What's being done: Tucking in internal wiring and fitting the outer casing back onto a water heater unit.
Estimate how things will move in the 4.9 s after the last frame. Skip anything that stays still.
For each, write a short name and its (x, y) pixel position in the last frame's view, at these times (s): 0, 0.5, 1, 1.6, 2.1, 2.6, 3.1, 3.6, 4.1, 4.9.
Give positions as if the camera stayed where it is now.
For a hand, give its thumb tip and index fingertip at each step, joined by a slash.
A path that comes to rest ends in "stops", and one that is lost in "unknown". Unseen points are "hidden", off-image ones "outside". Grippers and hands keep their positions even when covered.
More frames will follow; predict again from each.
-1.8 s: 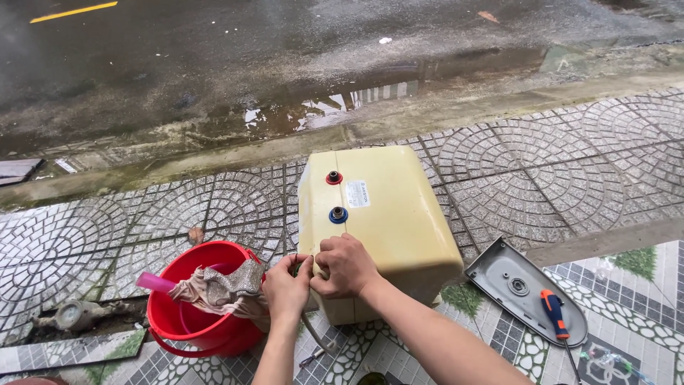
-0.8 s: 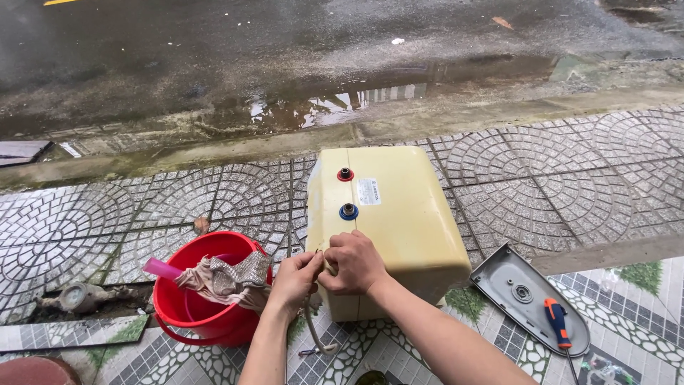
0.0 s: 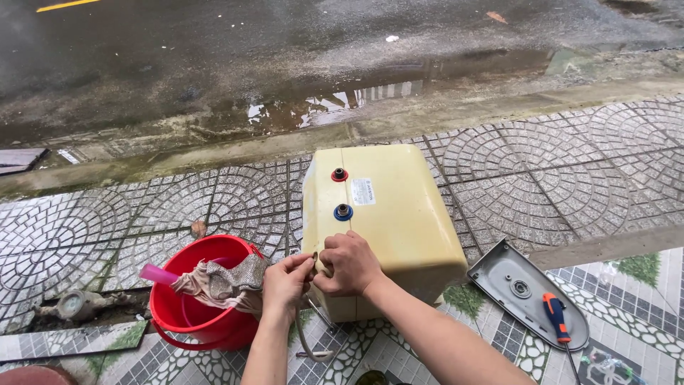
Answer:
white power cable with yellow-green wire: (298, 319) (289, 325) (315, 264) stops

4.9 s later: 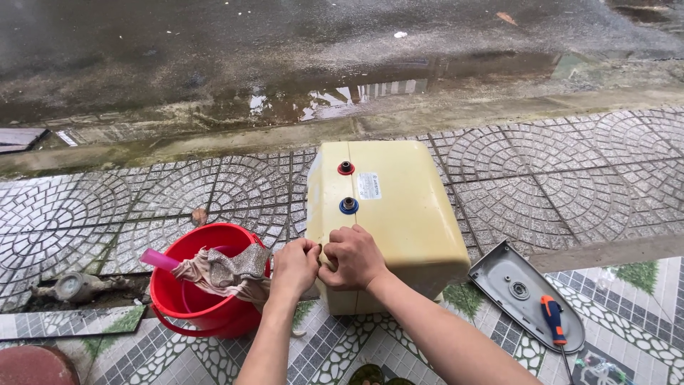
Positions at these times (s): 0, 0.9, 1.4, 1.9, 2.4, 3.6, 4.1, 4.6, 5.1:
white power cable with yellow-green wire: (322, 257) (323, 258) (322, 257) (319, 259) (318, 257) (320, 257) (320, 259) (320, 259) (295, 313)
left hand: (317, 249)/(320, 254) (318, 248)/(322, 248) (317, 252)/(320, 245) (313, 269)/(319, 251) (312, 257)/(315, 250) (316, 254)/(307, 246) (315, 250)/(315, 247) (313, 253)/(323, 250) (317, 251)/(322, 249)

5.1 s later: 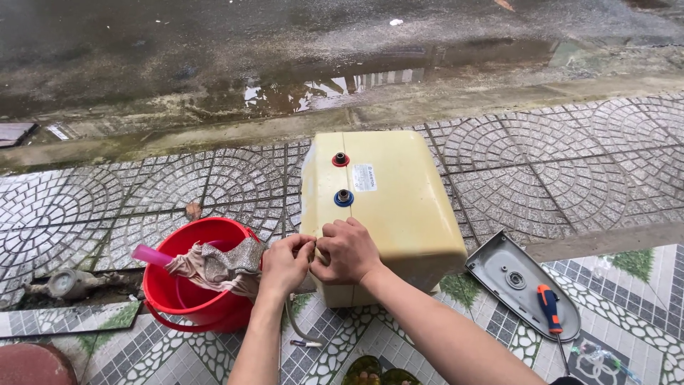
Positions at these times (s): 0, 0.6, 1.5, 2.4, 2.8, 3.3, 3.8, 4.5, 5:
white power cable with yellow-green wire: (290, 308) (316, 253) (316, 252) (301, 264) (331, 227) (377, 280) (368, 253) (408, 250) (412, 252)
left hand: (311, 245)/(317, 243) (308, 247)/(316, 241) (312, 246)/(318, 241) (292, 220)/(288, 214) (348, 240)/(347, 230) (362, 256)/(368, 241) (308, 207)/(304, 203) (367, 160)/(371, 167) (375, 147)/(373, 147)
right hand: (318, 259)/(332, 259) (321, 258)/(333, 260) (319, 258)/(333, 260) (320, 219)/(322, 231) (346, 200)/(322, 221) (356, 221)/(341, 230) (348, 205)/(339, 189) (368, 179)/(374, 165) (383, 157)/(369, 180)

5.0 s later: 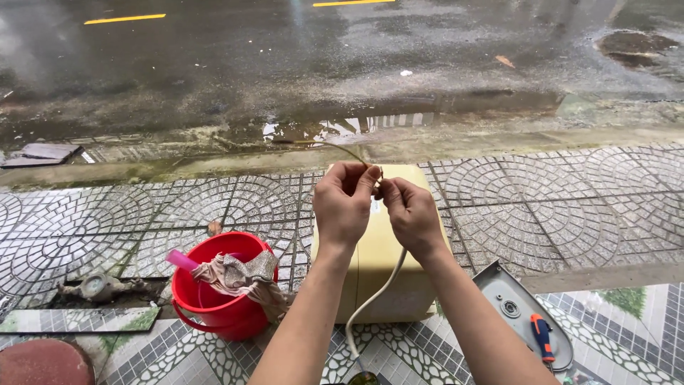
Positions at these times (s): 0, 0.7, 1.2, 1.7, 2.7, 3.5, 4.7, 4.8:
white power cable with yellow-green wire: (404, 251) (394, 247) (393, 247) (391, 246) (385, 248) (389, 255) (388, 263) (389, 264)
left hand: (378, 168)/(376, 169) (388, 187)/(378, 176) (391, 182)/(378, 178) (398, 185)/(392, 168) (369, 192)/(364, 193) (391, 192)/(384, 182) (393, 190)/(381, 175) (395, 190)/(372, 177)
right hand: (384, 178)/(373, 195) (394, 178)/(395, 207) (395, 179)/(398, 207) (411, 181)/(417, 210) (379, 189)/(369, 213) (388, 192)/(396, 216) (398, 191)/(409, 215) (398, 192)/(410, 216)

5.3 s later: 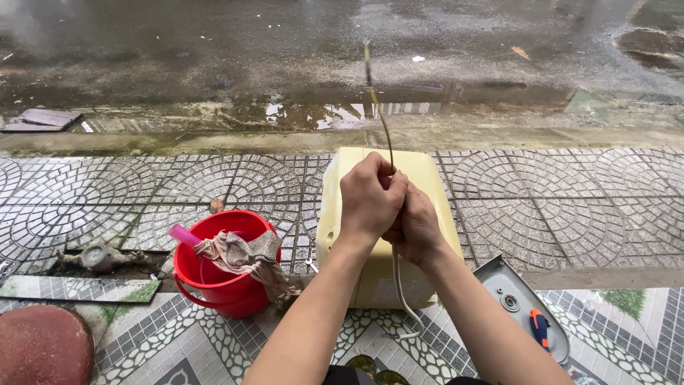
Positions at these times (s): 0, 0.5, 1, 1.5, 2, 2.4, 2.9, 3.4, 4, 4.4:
white power cable with yellow-green wire: (394, 250) (345, 226) (300, 236) (279, 276) (287, 276) (287, 293) (299, 290) (301, 293) (304, 290) (305, 289)
left hand: (398, 174)/(390, 176) (346, 165)/(344, 165) (311, 224)/(323, 218) (323, 227)/(324, 219) (319, 228)/(325, 228) (312, 239)/(315, 239) (327, 238)/(329, 236) (328, 240)/(330, 239) (329, 240)/(335, 237) (321, 245)/(336, 238)
right hand: (399, 170)/(394, 196) (347, 205)/(343, 181) (357, 225)/(345, 221) (342, 229)/(341, 227) (342, 231)/(341, 230) (351, 247)/(355, 232) stops

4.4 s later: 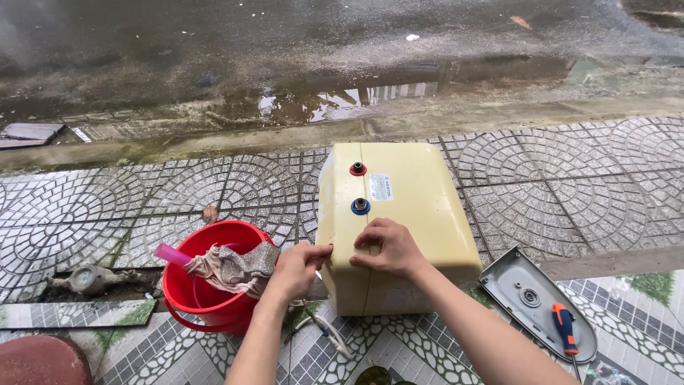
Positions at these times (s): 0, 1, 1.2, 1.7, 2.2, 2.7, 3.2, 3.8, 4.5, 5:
white power cable with yellow-green wire: (306, 309) (302, 325) (304, 325) (323, 316) (343, 297) (335, 296) (294, 313) (324, 300) (324, 306) (290, 309)
left hand: (319, 258)/(336, 249) (319, 252)/(321, 243) (323, 252)/(325, 250) (319, 262)/(323, 251) (326, 282)/(326, 259) (323, 277)/(321, 264) (307, 249)/(314, 248) (327, 257)/(324, 251) (324, 287)/(326, 276) (301, 256)/(297, 258)

